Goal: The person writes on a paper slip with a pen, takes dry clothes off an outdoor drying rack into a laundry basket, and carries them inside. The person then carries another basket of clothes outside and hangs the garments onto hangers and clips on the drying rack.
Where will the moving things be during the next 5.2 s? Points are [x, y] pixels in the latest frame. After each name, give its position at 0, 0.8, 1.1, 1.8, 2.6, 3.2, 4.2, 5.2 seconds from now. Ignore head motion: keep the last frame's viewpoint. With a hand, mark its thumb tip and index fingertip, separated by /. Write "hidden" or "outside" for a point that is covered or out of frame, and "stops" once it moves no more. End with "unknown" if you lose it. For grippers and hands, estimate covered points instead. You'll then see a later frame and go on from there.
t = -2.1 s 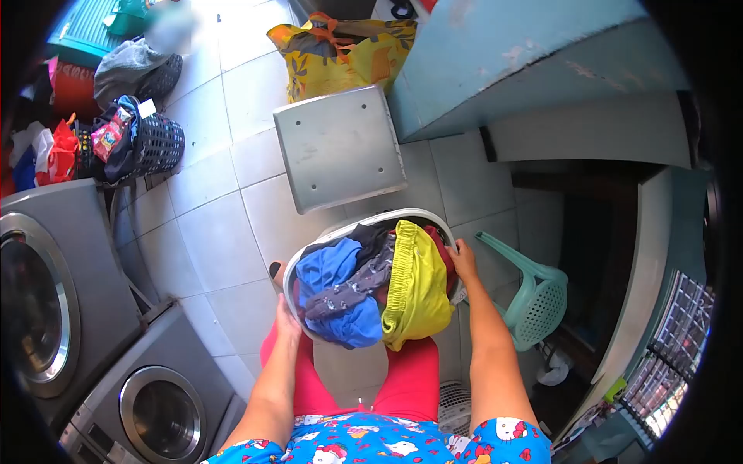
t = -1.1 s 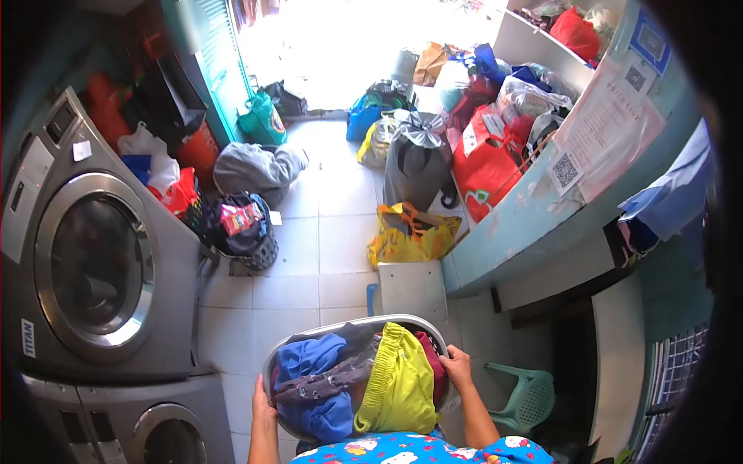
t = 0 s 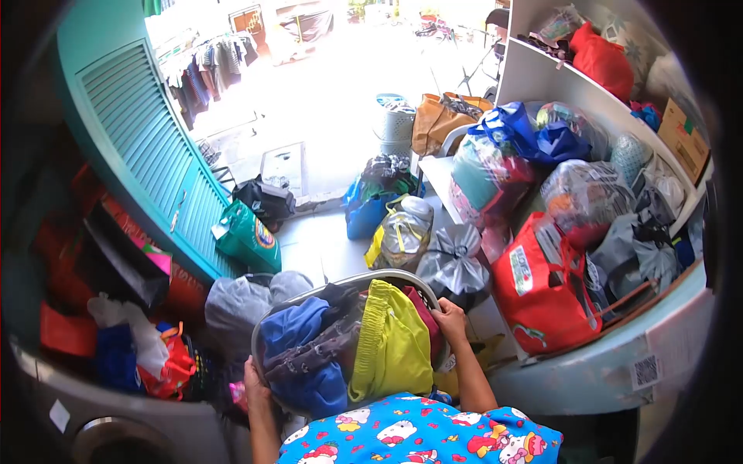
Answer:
white laundry basket: [348, 346] [314, 180] [304, 149] [314, 120] [347, 89] [373, 79] [397, 79] [407, 101]
left hand: [250, 354]/[263, 348] [254, 184]/[260, 181] [253, 152]/[259, 150] [268, 125]/[270, 126] [315, 84]/[318, 84] [352, 69]/[355, 70] [390, 68]/[392, 69] [400, 87]/[401, 90]
right hand: [436, 310]/[438, 309] [362, 147]/[365, 148] [344, 123]/[347, 124] [341, 92]/[345, 95] [368, 78]/[372, 80] [390, 72]/[392, 75] [410, 76]/[410, 77] [420, 101]/[421, 103]

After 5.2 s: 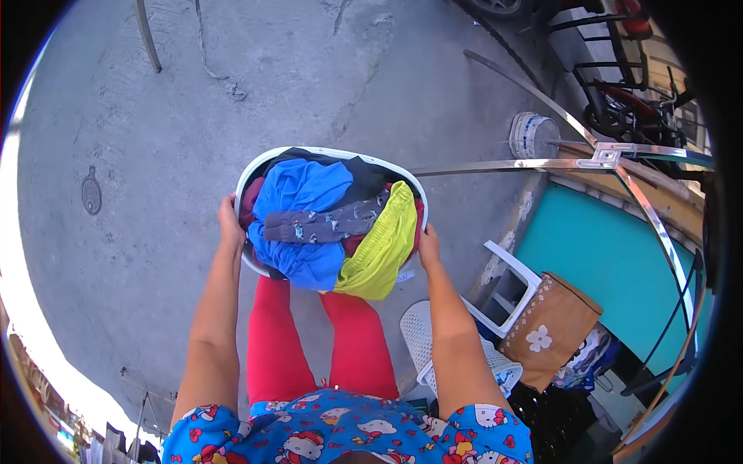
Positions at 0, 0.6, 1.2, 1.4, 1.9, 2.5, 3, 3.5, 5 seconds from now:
yellow-green shorts: [381, 246] [369, 230] [376, 266] [375, 268] [426, 296] [437, 315] [318, 283] [150, 323] [63, 64]
left hand: [232, 195]/[244, 191] [312, 195]/[304, 168] [412, 336]/[403, 296] [429, 367]/[425, 318] [419, 439]/[445, 429] outside unknown
right hand: [418, 231]/[418, 230] [372, 231]/[399, 223] [445, 358]/[453, 323] [446, 438]/[471, 400] outside [557, 463]/[558, 463] [513, 437]/[511, 436] unknown

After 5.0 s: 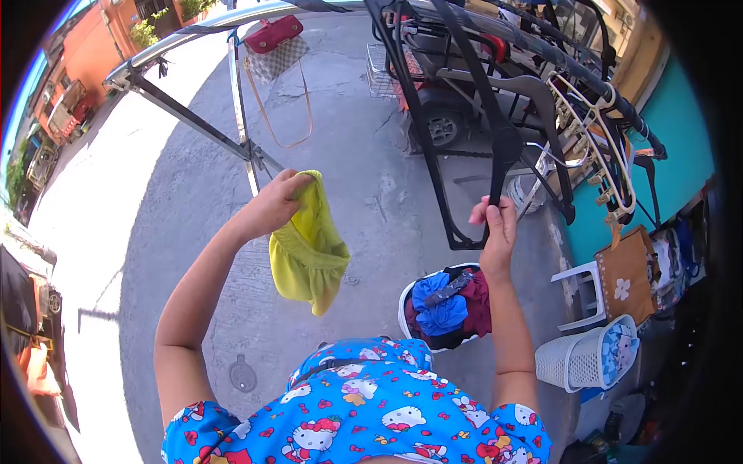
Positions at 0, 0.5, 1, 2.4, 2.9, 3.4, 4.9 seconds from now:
yellow-green shorts: [308, 249] [306, 229] [312, 260] [312, 160] [326, 89] [328, 80] [286, 62]
black plastic hanger: [459, 133] [313, 177] [316, 220] [317, 93] [337, 54] [333, 31] [270, 9]
blue hanger with red and checkered purses: [275, 44] [275, 44] [275, 44] [275, 44] [273, 41] [258, 45] [258, 40]
left hand: [293, 204]/[312, 181] [237, 163]/[266, 142] [249, 211]/[261, 206] [223, 86]/[217, 77] [246, 24]/[249, 27] [255, 16]/[259, 13] [238, 27]/[235, 26]
right hand: [493, 205]/[485, 202] [360, 240]/[362, 234] [361, 238]/[362, 231] [337, 92]/[331, 93] [338, 57]/[338, 48] [331, 33]/[333, 27] [266, 8]/[269, 9]

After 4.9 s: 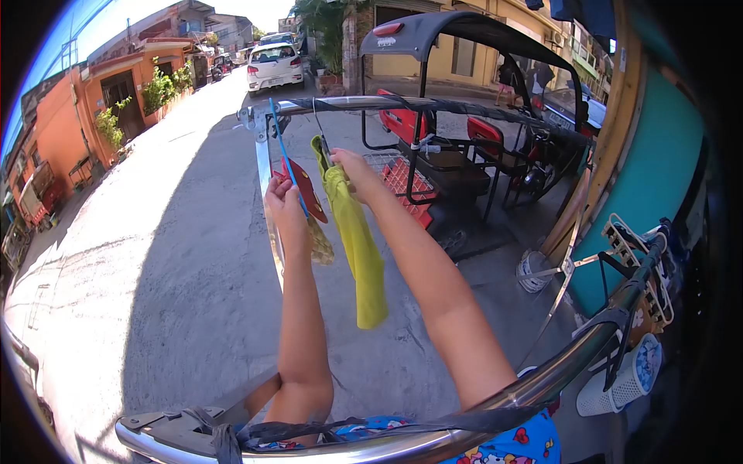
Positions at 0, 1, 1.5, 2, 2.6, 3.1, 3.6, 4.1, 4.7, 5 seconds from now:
gray patterned sock: [517, 398] [517, 398] [517, 398] [517, 398] [520, 397] [553, 393] [584, 376] [607, 378] [611, 382] [612, 374]
left hand: [292, 187]/[277, 179] [486, 430]/[488, 426] [521, 414]/[521, 410] [637, 439]/[642, 436] [527, 418]/[526, 408] [570, 397]/[565, 389] [603, 375]/[599, 367] [620, 363]/[618, 361] [618, 375]/[620, 371] [616, 364]/[616, 363]
right hand: [332, 155]/[328, 152] outside outside [592, 435]/[587, 436] [590, 442]/[589, 440] [578, 398]/[568, 405] [595, 379]/[593, 373] [624, 367]/[624, 363] stops

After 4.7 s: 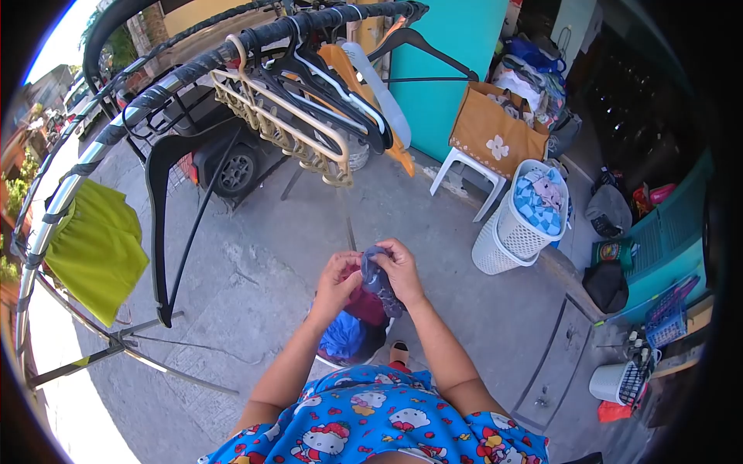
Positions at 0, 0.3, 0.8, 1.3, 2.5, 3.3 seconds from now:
gray patterned sock: [378, 278] [363, 268] [343, 240] [360, 227] [306, 226] [306, 226]
maroon garment: [366, 306] [366, 306] [366, 306] [366, 306] [367, 283] [389, 276]
beige clip hanger: [282, 122] [282, 122] [282, 122] [281, 122] [228, 146] [228, 146]
left hand: [358, 274]/[362, 265] [340, 258]/[341, 255] [327, 220]/[337, 222] [334, 189]/[345, 189] [329, 345]/[329, 346] [385, 295]/[379, 281]
right hand: [374, 256]/[374, 249] [367, 251]/[372, 247] [356, 205]/[385, 176] [348, 162]/[350, 161] [372, 311]/[375, 303] [387, 250]/[379, 245]

